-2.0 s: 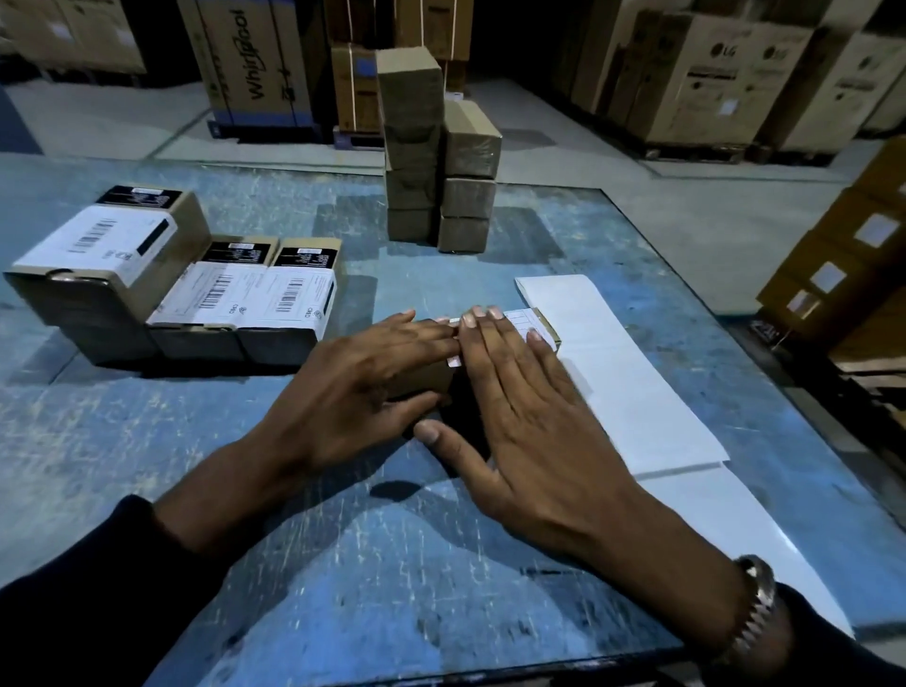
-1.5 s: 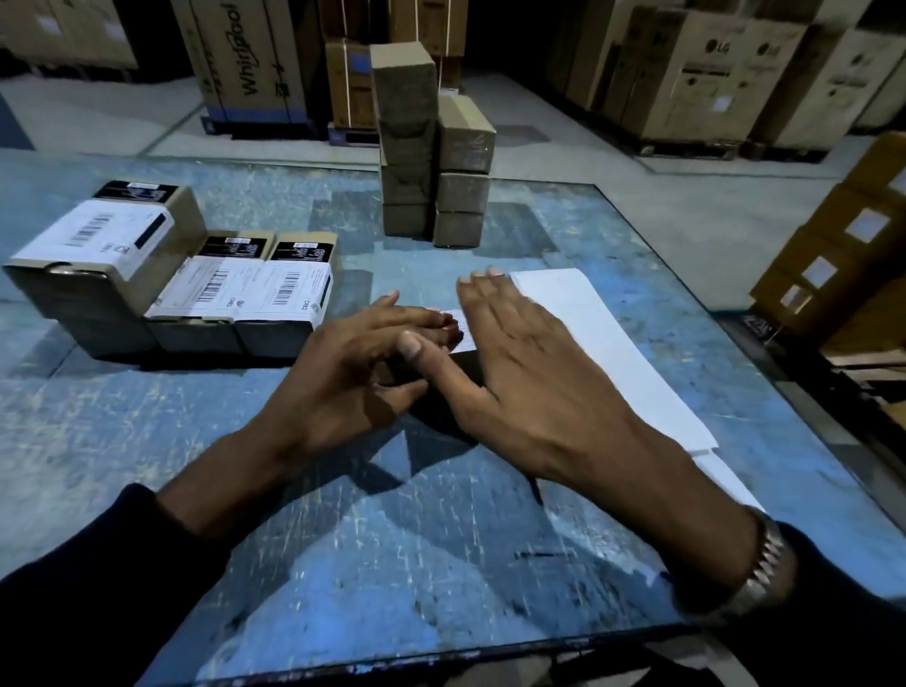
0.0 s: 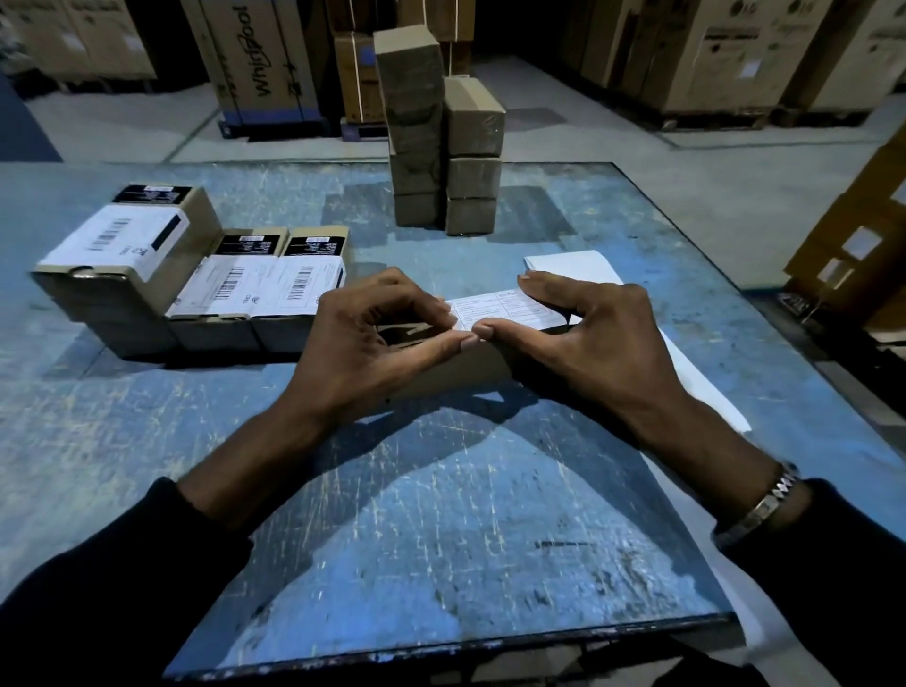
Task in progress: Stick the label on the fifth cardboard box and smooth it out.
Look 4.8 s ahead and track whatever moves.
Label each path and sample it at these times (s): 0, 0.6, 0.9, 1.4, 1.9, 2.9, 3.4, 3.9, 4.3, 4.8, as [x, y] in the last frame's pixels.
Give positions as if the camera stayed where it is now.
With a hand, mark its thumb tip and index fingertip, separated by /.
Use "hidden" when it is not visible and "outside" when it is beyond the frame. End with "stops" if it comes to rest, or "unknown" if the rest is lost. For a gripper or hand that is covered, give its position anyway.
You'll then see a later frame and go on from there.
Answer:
small cardboard box with white label: [464, 344] [467, 344] [466, 345] [469, 345] [470, 346] [474, 325] [477, 314] [483, 285] [480, 322] [473, 344]
left hand: [464, 340]/[446, 322] [459, 344]/[444, 322] [459, 346]/[446, 320] [460, 345]/[446, 323] [475, 343]/[445, 325] [457, 351]/[438, 326] [431, 281]/[405, 241] [432, 296]/[416, 271] [446, 360]/[427, 288] [471, 342]/[456, 299]
right hand: [483, 322]/[526, 290] [517, 332]/[522, 283] [553, 345]/[525, 290] [530, 316]/[525, 288] [512, 322]/[525, 280] [527, 344]/[541, 274] [548, 332]/[557, 260] [543, 339]/[584, 221] [549, 358]/[547, 273] [524, 337]/[525, 308]

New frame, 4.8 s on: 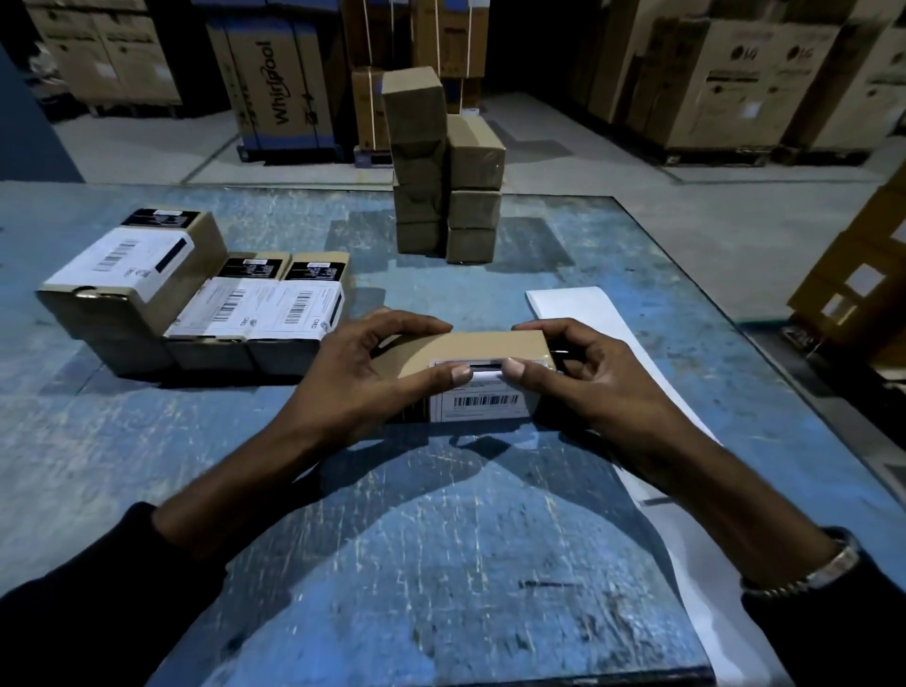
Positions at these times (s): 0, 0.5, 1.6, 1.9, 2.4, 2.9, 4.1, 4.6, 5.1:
small cardboard box with white label: [464, 374] [463, 378] [469, 377] [468, 378] [468, 379] [467, 379] [475, 356] [469, 302] [341, 265]
left hand: [461, 372]/[449, 329] [457, 352]/[447, 331] [446, 319]/[437, 356] [449, 336]/[442, 345] [450, 336]/[443, 345] [457, 342]/[446, 343] [439, 348]/[397, 267] [505, 326]/[437, 288] [367, 310]/[300, 222]
right hand: [514, 369]/[517, 339] [486, 345]/[516, 337] [559, 308]/[510, 343] [508, 332]/[509, 349] [521, 326]/[508, 346] [523, 330]/[508, 340] [525, 355]/[529, 352] [466, 400]/[498, 343] [467, 421]/[477, 357]

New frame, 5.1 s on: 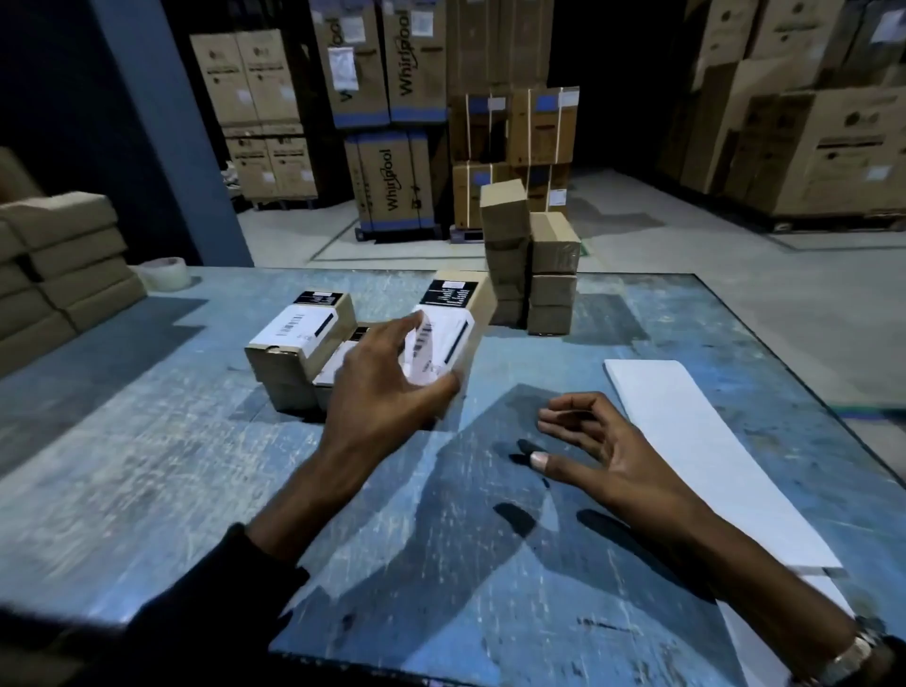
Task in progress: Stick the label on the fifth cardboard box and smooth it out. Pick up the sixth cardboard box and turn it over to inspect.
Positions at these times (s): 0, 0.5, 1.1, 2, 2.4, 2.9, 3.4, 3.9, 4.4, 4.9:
small cardboard box with white label: [444, 337] [375, 331] [361, 330] [347, 334] stops
small cardboard box with black sticker: [504, 210] [504, 210] [504, 210] [507, 206] [508, 203] [508, 192] [518, 408] [543, 437] [560, 410] [548, 410]
left hand: [460, 371]/[417, 305] [392, 332]/[354, 309] [379, 342]/[342, 328] [540, 227]/[481, 214] [543, 199]/[492, 203] [528, 196]/[487, 189] [535, 448]/[492, 380] [533, 427]/[508, 411] [517, 418]/[517, 370] [497, 392]/[497, 393]
right hand: [535, 465]/[546, 414] [537, 461]/[546, 422] [533, 476]/[544, 419] [544, 457]/[546, 414] [545, 448]/[549, 415] [556, 441]/[561, 404] [579, 400]/[575, 380] [533, 427]/[552, 380] [589, 396]/[566, 386] [626, 364]/[579, 386]

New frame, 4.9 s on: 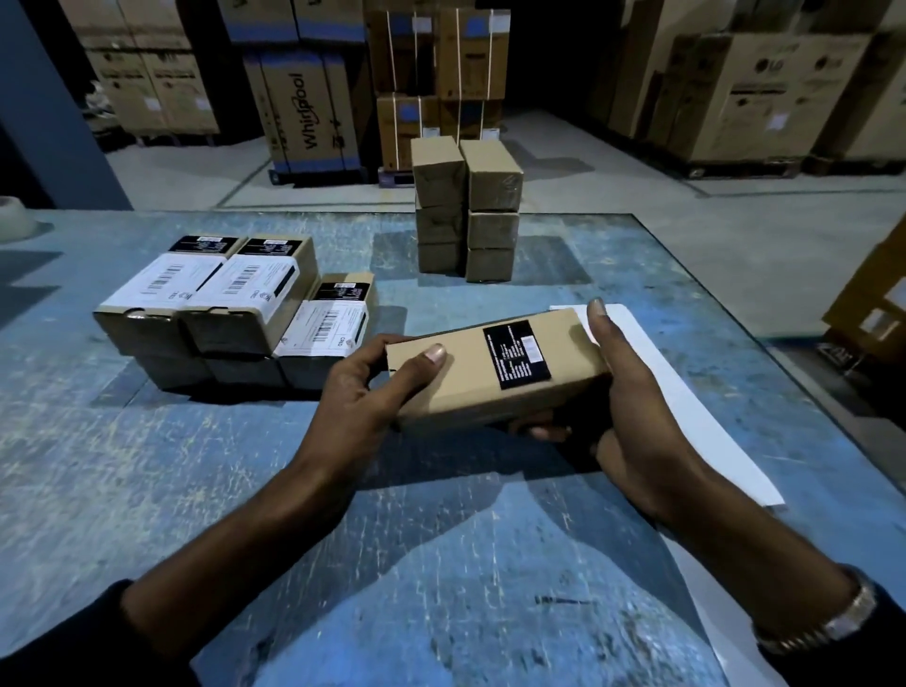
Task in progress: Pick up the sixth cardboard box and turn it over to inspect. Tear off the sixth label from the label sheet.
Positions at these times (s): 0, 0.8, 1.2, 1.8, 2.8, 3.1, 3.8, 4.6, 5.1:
small cardboard box with black sticker: [495, 368] [478, 412] [485, 419] [491, 429] [461, 428] stops
folded strip of label sheets: [694, 418] [694, 418] [694, 418] [694, 418] [723, 491] [688, 430] [647, 411] [698, 448] [707, 466]
left hand: [437, 352]/[437, 353] [416, 335]/[414, 345] [478, 398]/[455, 358] [494, 431]/[458, 388] [723, 543]/[714, 508] [733, 550]/[714, 446] [737, 511]/[713, 456] [811, 668]/[765, 488] [741, 672]/[708, 624]
right hand: [584, 312]/[531, 340] [498, 417]/[496, 348] [524, 466]/[514, 347] [559, 413]/[550, 331] [795, 367]/[775, 378] [719, 217]/[740, 215] [618, 244]/[632, 228] [687, 391]/[668, 370] [773, 641]/[737, 587]

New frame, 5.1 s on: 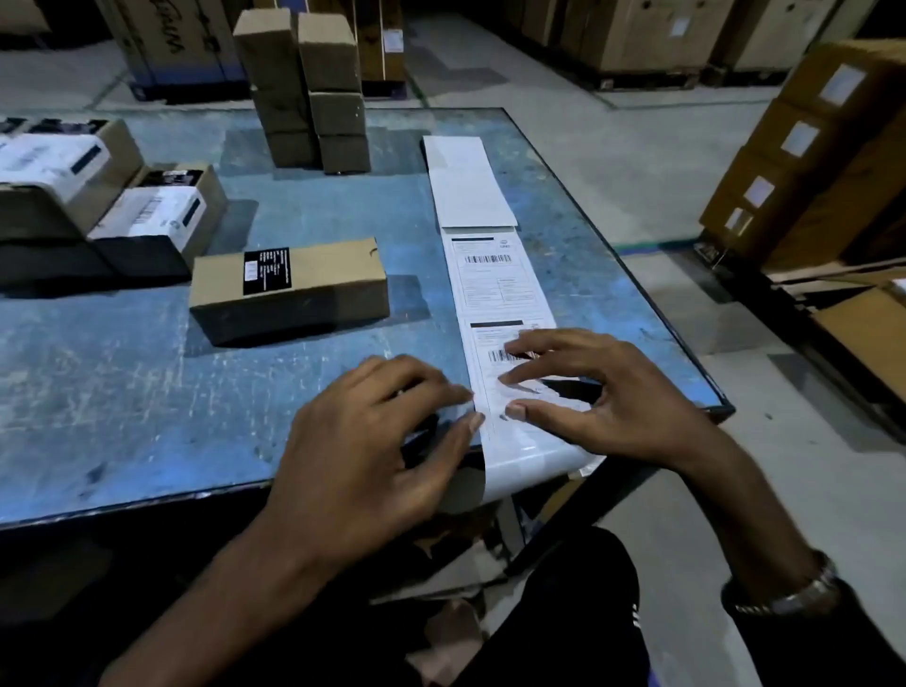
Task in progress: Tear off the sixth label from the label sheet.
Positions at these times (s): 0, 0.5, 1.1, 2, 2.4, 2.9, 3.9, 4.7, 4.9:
folded strip of label sheets: [498, 297] [508, 319] [513, 312] [509, 310] [510, 309] [510, 309] [504, 285] [509, 291] [508, 293]
white barcode shipping label: [518, 377] [518, 377] [541, 380] [538, 375] [538, 373] [534, 370] [549, 331] [559, 320] [559, 319]
left hand: [474, 414]/[464, 395] [505, 480]/[513, 468] [510, 473]/[517, 454] [510, 477]/[515, 456] [517, 484]/[520, 460] [526, 469]/[519, 436] [531, 410]/[531, 385] [532, 379]/[507, 245] [532, 380]/[509, 267]
right hand: [518, 404]/[506, 378] [533, 432]/[526, 425] [525, 445]/[524, 433] [522, 441]/[524, 447] [538, 394]/[542, 405] [539, 392]/[540, 398] [558, 279]/[565, 289] [581, 261]/[587, 274] [590, 263]/[594, 275]

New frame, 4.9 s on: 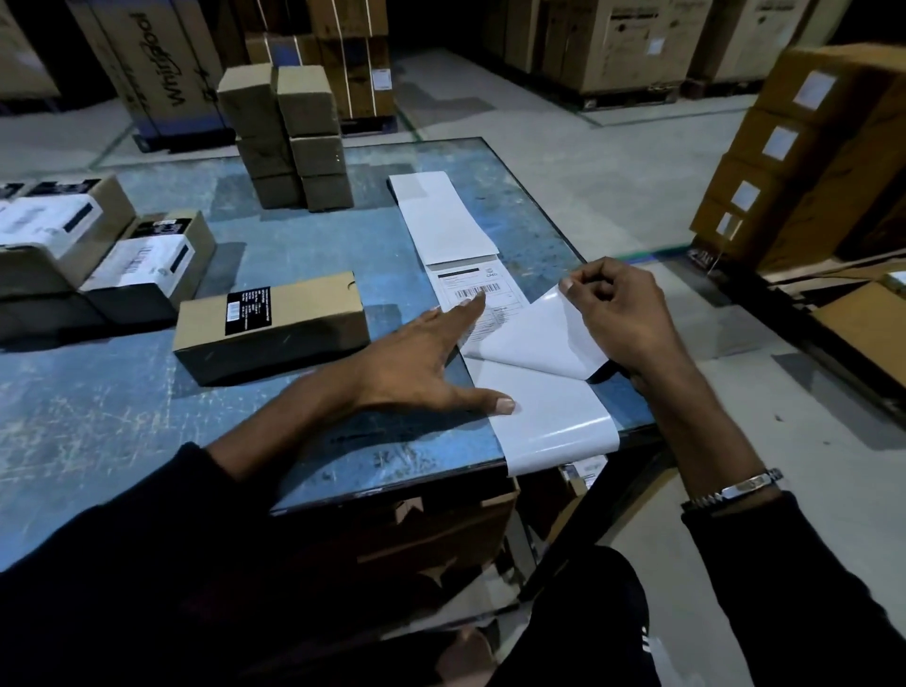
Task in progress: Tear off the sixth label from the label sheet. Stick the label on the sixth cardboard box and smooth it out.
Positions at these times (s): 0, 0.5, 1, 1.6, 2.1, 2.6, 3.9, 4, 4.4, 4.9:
folded strip of label sheets: [488, 314] [492, 322] [496, 325] [405, 263] stops
white barcode shipping label: [541, 337] [577, 319] [617, 284] [562, 230] [363, 242] [300, 240] [317, 301] [317, 302] stops
left hand: [509, 400]/[484, 290] [509, 399]/[489, 297] [508, 406]/[490, 308] [450, 222]/[486, 283] [326, 199]/[343, 206] [256, 185]/[274, 209] [289, 242]/[297, 263] [292, 244]/[300, 264] [296, 242]/[303, 266] [295, 252]/[303, 271]
right hand: [564, 281]/[568, 293] [639, 268]/[636, 285] [699, 271]/[693, 275] [629, 171]/[632, 173] [360, 297]/[381, 226] [336, 204]/[359, 249] [360, 340]/[382, 368] stops

